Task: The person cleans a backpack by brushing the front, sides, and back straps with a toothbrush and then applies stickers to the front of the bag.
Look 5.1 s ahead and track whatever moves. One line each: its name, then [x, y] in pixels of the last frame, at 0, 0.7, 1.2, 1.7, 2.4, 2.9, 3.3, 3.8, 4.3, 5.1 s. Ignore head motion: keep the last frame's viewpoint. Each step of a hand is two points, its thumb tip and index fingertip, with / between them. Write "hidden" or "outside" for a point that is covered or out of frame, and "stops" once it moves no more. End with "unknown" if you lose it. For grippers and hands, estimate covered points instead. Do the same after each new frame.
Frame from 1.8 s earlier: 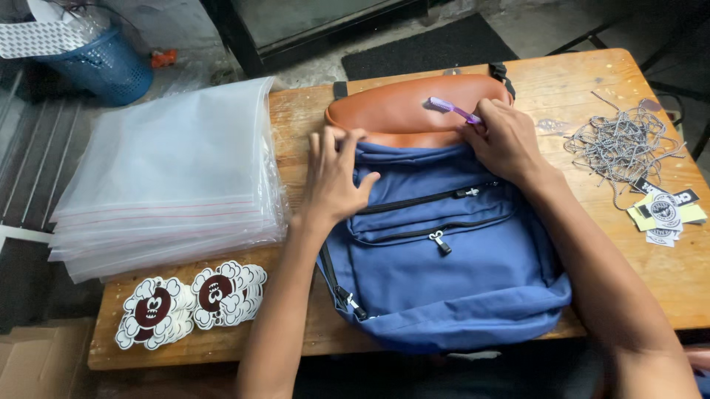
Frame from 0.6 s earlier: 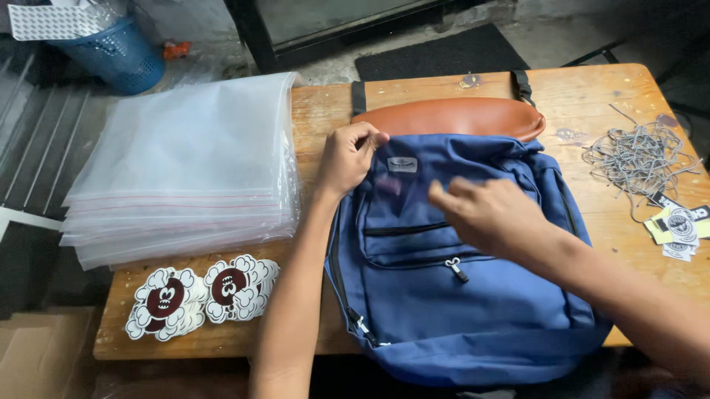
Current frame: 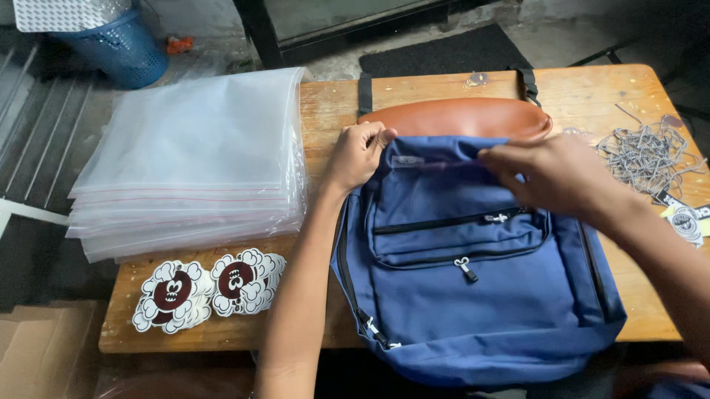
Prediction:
purple toothbrush: [457, 165] [545, 125] [534, 110] [534, 121] [644, 93] [424, 173] [412, 239] [411, 256] [374, 208] [452, 165]
left hand: [394, 129]/[374, 151] [392, 124]/[377, 152] [400, 156]/[390, 137] [393, 137]/[392, 136] [390, 144]/[394, 141] [389, 140]/[388, 143] [390, 144]/[389, 148] [391, 148]/[388, 149] [396, 149]/[393, 147] [397, 187]/[402, 148]
right hand: [497, 168]/[480, 158] [516, 167]/[544, 135] [543, 127]/[541, 119] [556, 134]/[554, 116] [669, 114]/[665, 110] [451, 187]/[430, 182] [437, 243]/[428, 248] [432, 252]/[435, 255] [387, 248]/[406, 229] [431, 220]/[444, 208]

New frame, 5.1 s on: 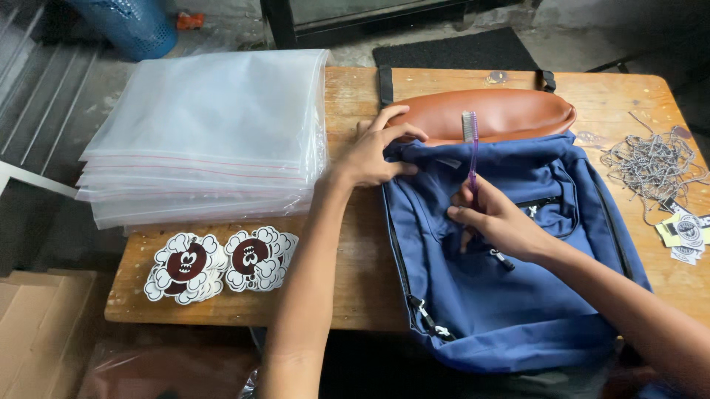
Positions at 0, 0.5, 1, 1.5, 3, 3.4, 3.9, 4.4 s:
blue backpack with brown leather base: [490, 222] [494, 222] [489, 216] [471, 217] [481, 220] [492, 221] [470, 218] [467, 220]
purple toothbrush: [474, 158] [434, 201] [577, 138] [565, 185] [606, 194] [611, 164] [469, 170] [469, 177]
left hand: [416, 177]/[424, 138] [418, 177]/[422, 142] [406, 143]/[414, 131] [553, 218]/[528, 208] [546, 201]/[520, 205] [450, 109]/[434, 123] [430, 179]/[408, 117] [425, 176]/[409, 122]
right hand: [449, 211]/[463, 200] [469, 224]/[450, 211] [590, 163]/[598, 164] [563, 220]/[555, 200] [627, 216]/[620, 210] [637, 185]/[626, 175] [499, 189]/[491, 185] [498, 193]/[476, 176]

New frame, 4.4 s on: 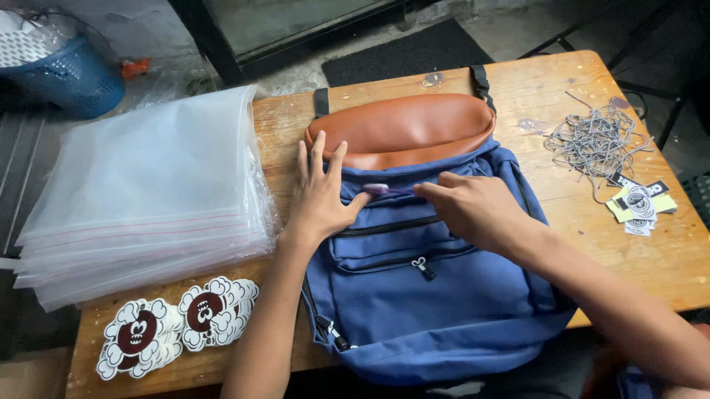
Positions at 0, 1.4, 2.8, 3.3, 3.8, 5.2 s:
purple toothbrush: [408, 191] [406, 134] [349, 143] [434, 144] [499, 132] [435, 191]
left hand: [369, 195]/[343, 144] [352, 168]/[346, 165] [343, 173]/[288, 138] [342, 173]/[301, 138] [344, 173]/[322, 144] [346, 199]/[328, 150]
right hand: [439, 201]/[415, 188] [426, 136]/[421, 130] [360, 144]/[361, 141] [460, 142]/[454, 145] [531, 132]/[517, 131] [459, 206]/[450, 196]

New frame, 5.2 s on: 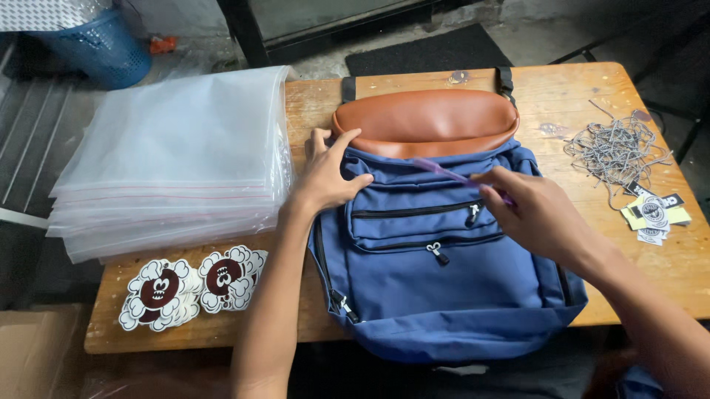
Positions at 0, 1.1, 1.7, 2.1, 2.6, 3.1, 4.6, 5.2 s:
blue backpack with brown leather base: [435, 215] [436, 216] [437, 217] [434, 216] [438, 216] [436, 226] [446, 225] [443, 221]
purple toothbrush: [461, 178] [431, 314] [418, 252] [419, 269] [405, 254] [430, 272] [464, 335] [446, 277]
left hand: [371, 181]/[357, 133] [371, 181]/[359, 134] [370, 185]/[358, 136] [369, 183]/[356, 134] [370, 182]/[355, 130] [361, 316]/[338, 354] [380, 358]/[382, 331] [379, 366]/[377, 321]
right hand: [485, 194]/[476, 184] [447, 317]/[437, 324] [440, 240]/[437, 250] [454, 265]/[435, 270] [426, 263]/[416, 263] [441, 306]/[458, 276] [496, 346]/[475, 334] [474, 289]/[456, 279]

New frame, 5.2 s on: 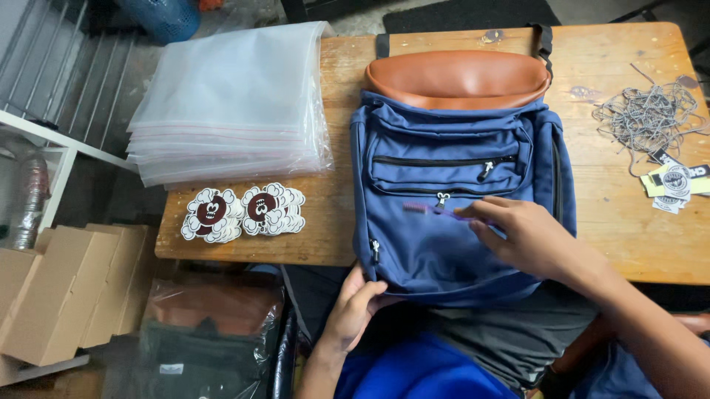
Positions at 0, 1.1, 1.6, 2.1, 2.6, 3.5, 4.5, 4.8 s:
blue backpack with brown leather base: [455, 168] [448, 166] [450, 163] [453, 164] [474, 144] [462, 164] stops
purple toothbrush: [449, 214] [497, 258] [580, 255] [582, 191] [578, 125] [558, 178] [580, 115] [568, 162]
left hand: [385, 285]/[387, 252] [387, 278]/[390, 272] [435, 288]/[448, 289] [456, 289]/[449, 285] [550, 183]/[503, 193] [514, 158]/[504, 169] [542, 85]/[528, 83] [543, 80]/[529, 81]
right hand: [473, 225]/[459, 217] [527, 257]/[499, 256] [618, 272]/[596, 257] [615, 209]/[596, 202] [557, 146]/[580, 151] [582, 206]/[568, 200] [588, 134]/[583, 128] [581, 187]/[575, 179]

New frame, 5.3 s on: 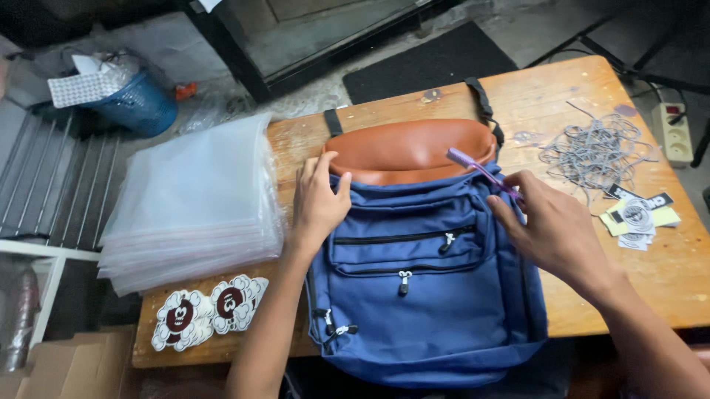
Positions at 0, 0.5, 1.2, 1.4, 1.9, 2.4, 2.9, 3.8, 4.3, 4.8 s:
blue backpack with brown leather base: [416, 244] [397, 244] [397, 246] [388, 245] [392, 243] [392, 242] [392, 243] [409, 239] [391, 241] [414, 240]
purple toothbrush: [488, 175] [329, 166] [343, 156] [323, 158] [317, 189] [341, 246] [336, 282] [324, 142] [457, 154] [489, 123]
left hand: [346, 176]/[337, 155] [324, 192]/[319, 188] [318, 180]/[329, 180] [313, 177]/[321, 179] [317, 181]/[319, 183] [307, 181]/[312, 185] [298, 189]/[312, 171] [314, 188]/[318, 173] [328, 189]/[316, 156] [370, 210]/[368, 180]
right hand: [490, 204]/[507, 191] [327, 199]/[348, 172] [343, 174]/[352, 161] [338, 175]/[344, 160] [333, 204]/[345, 187] [372, 268]/[349, 255] [352, 285]/[347, 288] [332, 142]/[335, 140] [471, 159]/[472, 148] [495, 135]/[499, 128]

